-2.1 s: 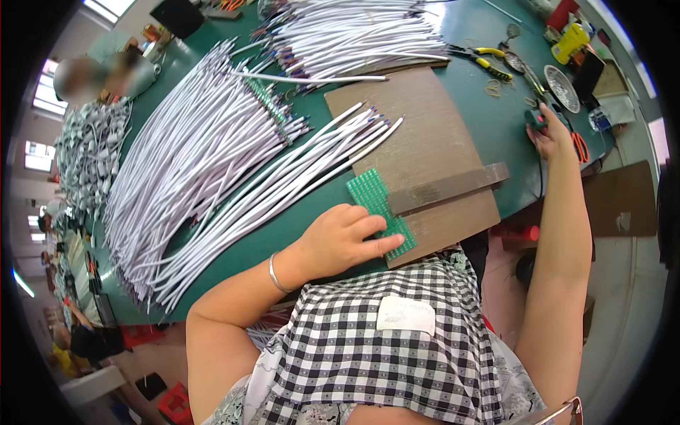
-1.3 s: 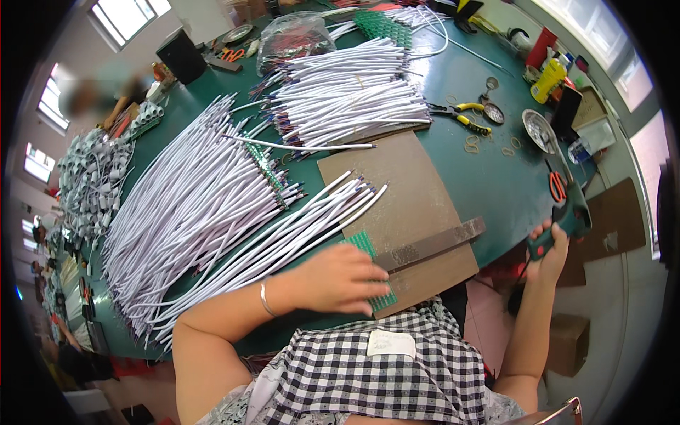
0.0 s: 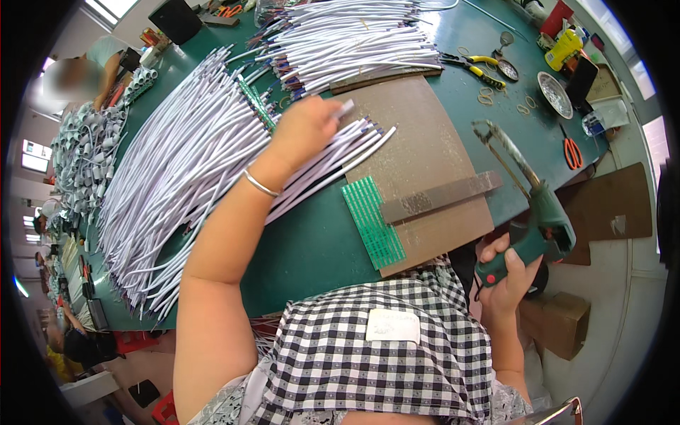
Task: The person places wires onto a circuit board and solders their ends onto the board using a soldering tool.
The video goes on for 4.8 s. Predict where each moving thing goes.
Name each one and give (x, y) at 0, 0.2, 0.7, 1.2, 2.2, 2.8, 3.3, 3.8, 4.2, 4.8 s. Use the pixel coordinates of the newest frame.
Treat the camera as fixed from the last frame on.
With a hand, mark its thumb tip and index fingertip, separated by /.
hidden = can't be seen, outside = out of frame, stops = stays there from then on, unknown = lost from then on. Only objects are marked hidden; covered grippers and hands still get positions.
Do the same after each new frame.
green soldering gun: (544, 212) (557, 243) (478, 263) (499, 310) (458, 314) (452, 313) (450, 315) (449, 315) (486, 302) (496, 283)
white wire: (228, 197) (228, 201) (266, 268) (267, 272) (270, 270) stops
left hand: (333, 122)/(338, 108) (320, 154)/(330, 138) (349, 291)/(369, 272) (356, 288)/(361, 266) (358, 279)/(355, 279) (356, 282)/(359, 277) (352, 279)/(358, 276) (353, 278)/(358, 276) (355, 283)/(357, 277) (342, 162)/(338, 155)
right hand: (507, 253)/(523, 224) (510, 277)/(526, 249) (450, 301)/(450, 276) (457, 328)/(460, 310) (455, 332)/(452, 316) (450, 332)/(454, 312) (449, 334)/(451, 318) (450, 334)/(450, 319) (458, 326)/(468, 306) (477, 311)/(474, 284)

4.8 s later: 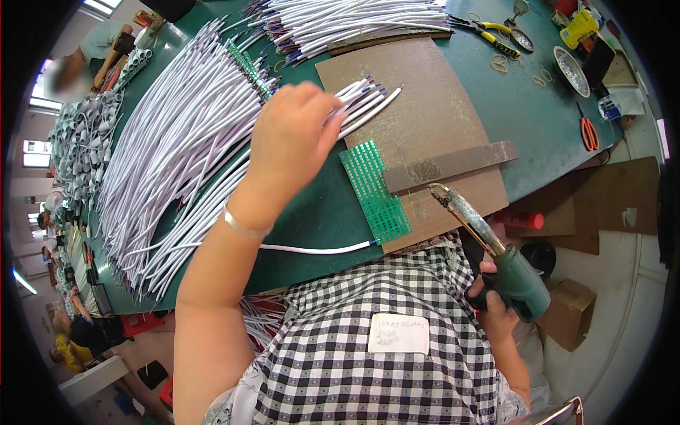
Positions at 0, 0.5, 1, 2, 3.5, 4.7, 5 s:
green soldering gun: (509, 263) (508, 263) (480, 294) (467, 287) (456, 285) (488, 276) (484, 271)
white wire: (234, 181) (248, 219) (251, 239) (251, 240) (253, 238) (255, 226) (255, 226)
left hand: (342, 124)/(337, 116) (342, 221)/(367, 210) (353, 249)/(355, 241) (358, 247)/(359, 239) (358, 247)/(360, 242) (359, 234)/(361, 219) (355, 96)/(350, 86)
right hand: (488, 293)/(485, 263) (488, 291)/(485, 262) (467, 312)/(473, 292) (461, 309)/(464, 291) (455, 309)/(460, 284) (466, 298)/(477, 272) (463, 296)/(471, 274)

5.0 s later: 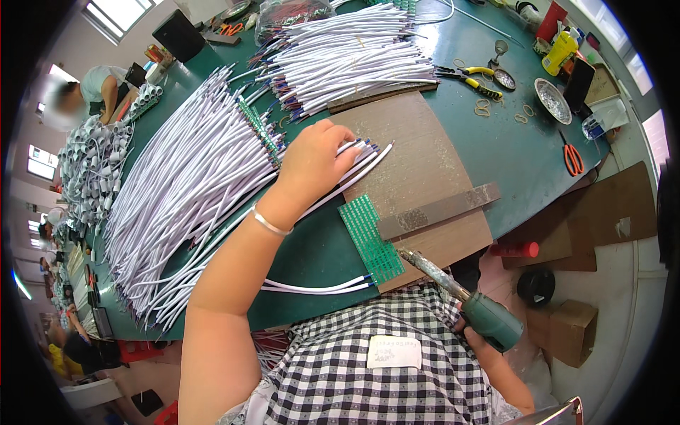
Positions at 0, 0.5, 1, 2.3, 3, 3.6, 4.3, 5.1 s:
green soldering gun: (477, 307) (481, 311) (469, 324) (448, 313) (443, 319) (477, 307) (470, 311) (462, 315)
white wire: (242, 212) (257, 262) (263, 275) (263, 273) (264, 272) (262, 273) (265, 279) (265, 279)
white wire: hidden hidden hidden hidden hidden hidden (259, 245) (261, 279)
left hand: (353, 154)/(349, 145) (343, 273)/(357, 259) (351, 286)/(353, 274) (351, 284)/(354, 279) (349, 285)/(355, 280) (352, 286)/(356, 277) (362, 230)/(369, 219) (351, 278)/(359, 263)
right hand: (457, 332)/(464, 311) (458, 331)/(466, 312) (454, 342)/(460, 324) (443, 336)/(444, 317) (440, 340)/(448, 319) (453, 327)/(456, 311) unknown

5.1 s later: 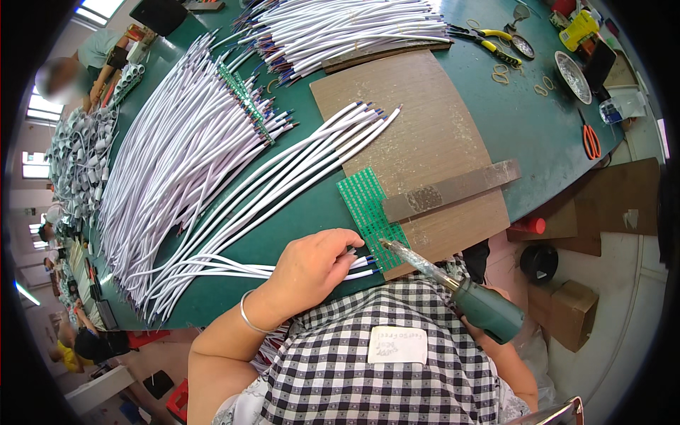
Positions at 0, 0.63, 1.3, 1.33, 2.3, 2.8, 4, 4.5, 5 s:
green soldering gun: (470, 296) (462, 293) (458, 290) (458, 290) (452, 298) (505, 275) (500, 267) (479, 290) (475, 292)
white wire: (253, 265) (255, 261) (258, 258) (258, 258) (262, 256) (264, 256) (244, 256) stops
right hand: (456, 321)/(464, 297) (453, 315)/(457, 297) (453, 313)/(454, 296) (453, 313)/(454, 296) (449, 333)/(458, 289) (481, 302)/(476, 274) (480, 297)/(476, 267) (456, 312)/(461, 295) (453, 310)/(459, 295)

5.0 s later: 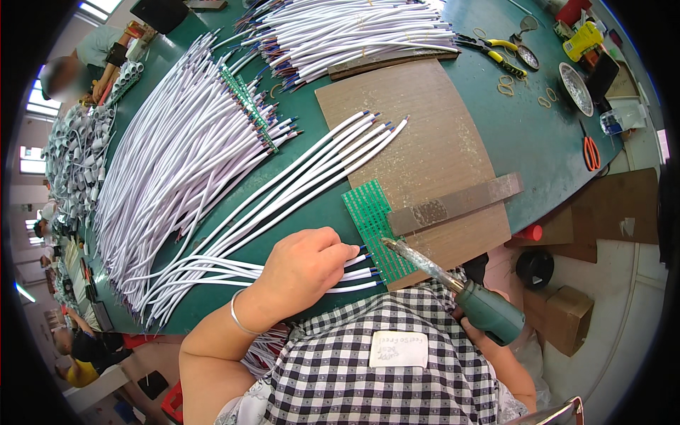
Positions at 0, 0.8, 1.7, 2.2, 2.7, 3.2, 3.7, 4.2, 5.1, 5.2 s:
green soldering gun: (473, 297) (472, 296) (459, 295) (452, 296) (457, 298) (498, 278) (499, 279) (495, 282) (472, 292) (470, 292)
white wire: hidden hidden hidden hidden hidden hidden (216, 208) (251, 245) (256, 255) (256, 254)
right hand: (451, 315)/(457, 301) (451, 316)/(458, 299) (445, 318)/(454, 296) (447, 320)/(454, 295) (452, 328)/(458, 294) (474, 303)/(471, 273) (477, 305)/(474, 276) (475, 307)/(471, 276) (450, 313)/(454, 300) (450, 311)/(453, 299)

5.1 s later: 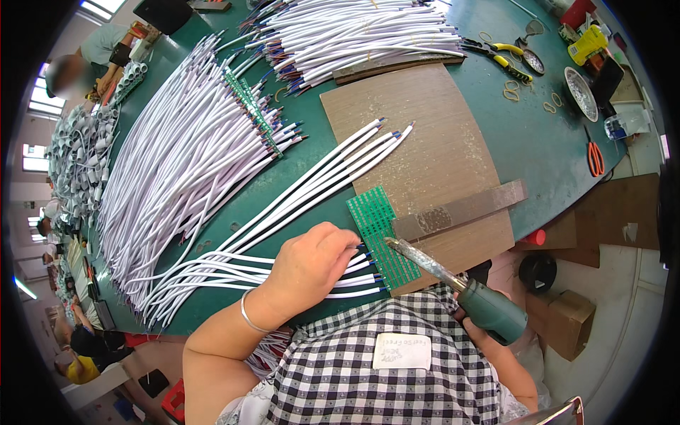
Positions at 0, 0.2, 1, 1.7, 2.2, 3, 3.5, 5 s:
green soldering gun: (475, 296) (472, 297) (464, 294) (454, 292) (458, 297) (492, 284) (500, 285) (484, 286)
white wire: (260, 259) (260, 259) (265, 263) (265, 262) (266, 260) (245, 254) stops
white wire: hidden hidden hidden hidden hidden hidden (232, 205) (253, 212)
left hand: (350, 252)/(353, 243) (353, 252)/(352, 245) (358, 249)/(352, 248) (360, 249)/(351, 248) (360, 248)/(351, 248) (349, 210)/(347, 196) (353, 139)/(358, 133) (347, 252)/(354, 233)
right hand: (452, 317)/(457, 305) (452, 315)/(456, 304) (452, 315)/(456, 300) (443, 326)/(452, 300) (448, 319)/(457, 294) (471, 303)/(475, 288) (477, 310)/(476, 279) (465, 312)/(465, 281)

